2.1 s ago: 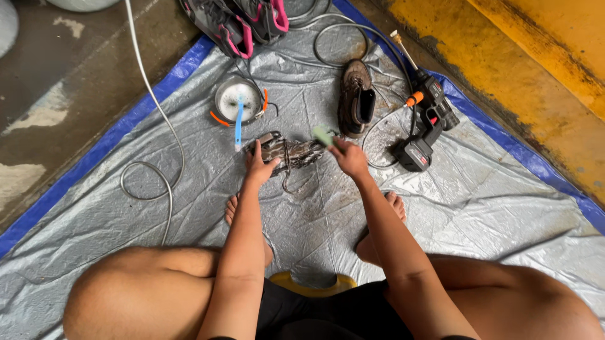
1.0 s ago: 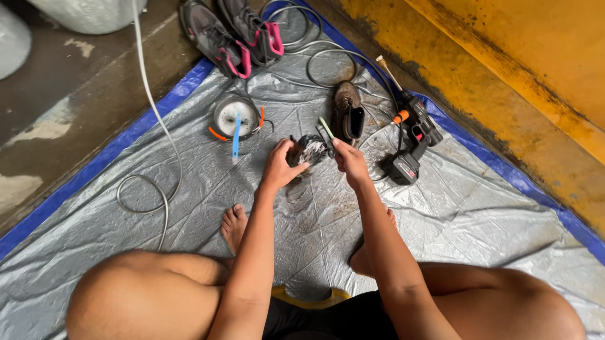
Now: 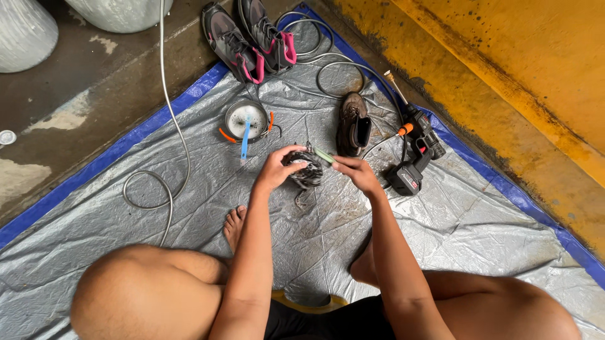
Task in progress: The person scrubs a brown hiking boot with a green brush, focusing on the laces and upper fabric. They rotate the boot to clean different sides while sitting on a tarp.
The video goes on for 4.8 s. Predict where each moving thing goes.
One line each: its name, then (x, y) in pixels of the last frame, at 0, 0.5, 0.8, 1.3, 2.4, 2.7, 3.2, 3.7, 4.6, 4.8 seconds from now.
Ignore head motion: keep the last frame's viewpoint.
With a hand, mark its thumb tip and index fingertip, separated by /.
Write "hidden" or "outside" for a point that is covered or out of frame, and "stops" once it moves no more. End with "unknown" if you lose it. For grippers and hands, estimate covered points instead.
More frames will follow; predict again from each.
brown hiking boot: (304, 169) (297, 169) (300, 170) (302, 171) (304, 172) (303, 171) (300, 166) (298, 183) (299, 183) (301, 188)
green scrub brush: (324, 156) (314, 150) (315, 148) (319, 150) (317, 150) (326, 164) (325, 135) (333, 136) (319, 153) (304, 155)
left hand: (308, 167)/(306, 148) (304, 162)/(302, 145) (309, 163)/(308, 147) (310, 163)/(309, 145) (312, 162)/(312, 148) (311, 161)/(311, 146) (310, 157)/(307, 141) (313, 166)/(305, 148) (303, 159)/(303, 144) (299, 155)/(308, 146)
right hand: (332, 165)/(331, 155) (317, 159)/(318, 148) (318, 160)/(319, 146) (327, 162)/(326, 147) (316, 162)/(321, 144) (324, 176)/(328, 162) (326, 146)/(325, 141) (334, 146)/(330, 144) (322, 164)/(325, 149) (307, 165)/(310, 148)

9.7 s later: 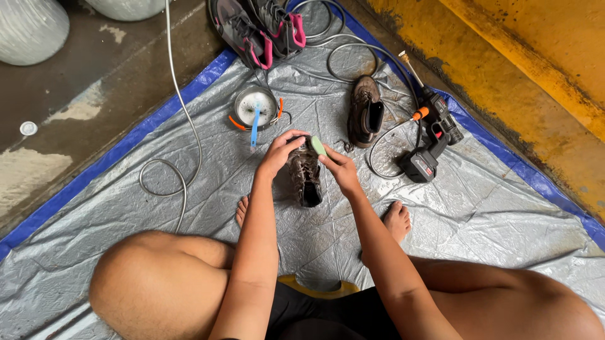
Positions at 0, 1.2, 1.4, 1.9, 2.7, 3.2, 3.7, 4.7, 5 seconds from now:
brown hiking boot: (305, 173) (304, 170) (306, 175) (311, 175) (306, 174) (309, 173) (314, 172) (314, 172) (313, 163)
green scrub brush: (319, 146) (320, 142) (309, 147) (311, 149) (298, 160) (299, 160) (311, 159) (311, 162) (307, 172)
right hand: (317, 154)/(322, 142) (323, 152)/(327, 136) (310, 157)/(314, 137) (315, 158)/(317, 140) (304, 166)/(304, 150) (307, 164)/(304, 150) (318, 165)/(318, 150) (320, 168)/(317, 152) (314, 176)/(309, 162)

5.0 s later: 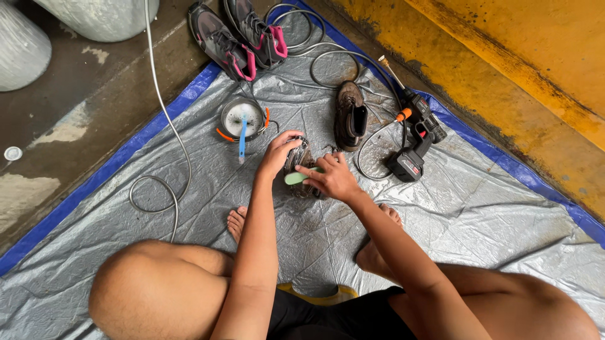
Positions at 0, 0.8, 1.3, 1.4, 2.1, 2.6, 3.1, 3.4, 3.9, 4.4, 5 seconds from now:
green scrub brush: (296, 178) (296, 175) (302, 160) (296, 169) (308, 150) (307, 150) (311, 141) (312, 141) (317, 140) (316, 143) (316, 150)
right hand: (303, 181)/(298, 168) (302, 179)/(298, 166) (307, 166)/(307, 153) (303, 175)/(300, 161) (315, 160)/(315, 142) (314, 159)/(313, 143) (316, 152)/(317, 137) (316, 149)/(318, 136) (318, 149)/(322, 137) (322, 149)/(324, 137) (322, 156)/(322, 144)

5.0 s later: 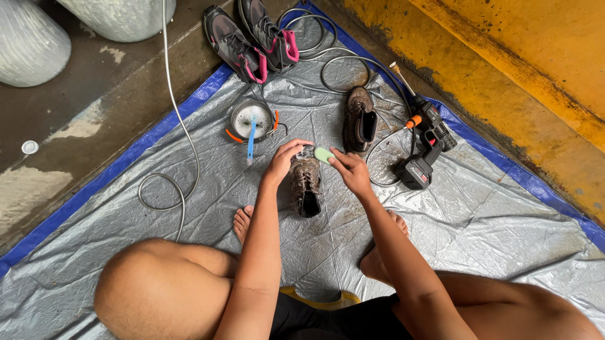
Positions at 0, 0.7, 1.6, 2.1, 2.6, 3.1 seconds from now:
left hand: (302, 147)/(314, 143) (307, 147)/(314, 144) (307, 150)/(314, 149) (308, 151)/(313, 149) (305, 148)/(309, 150) (317, 155)/(311, 147)

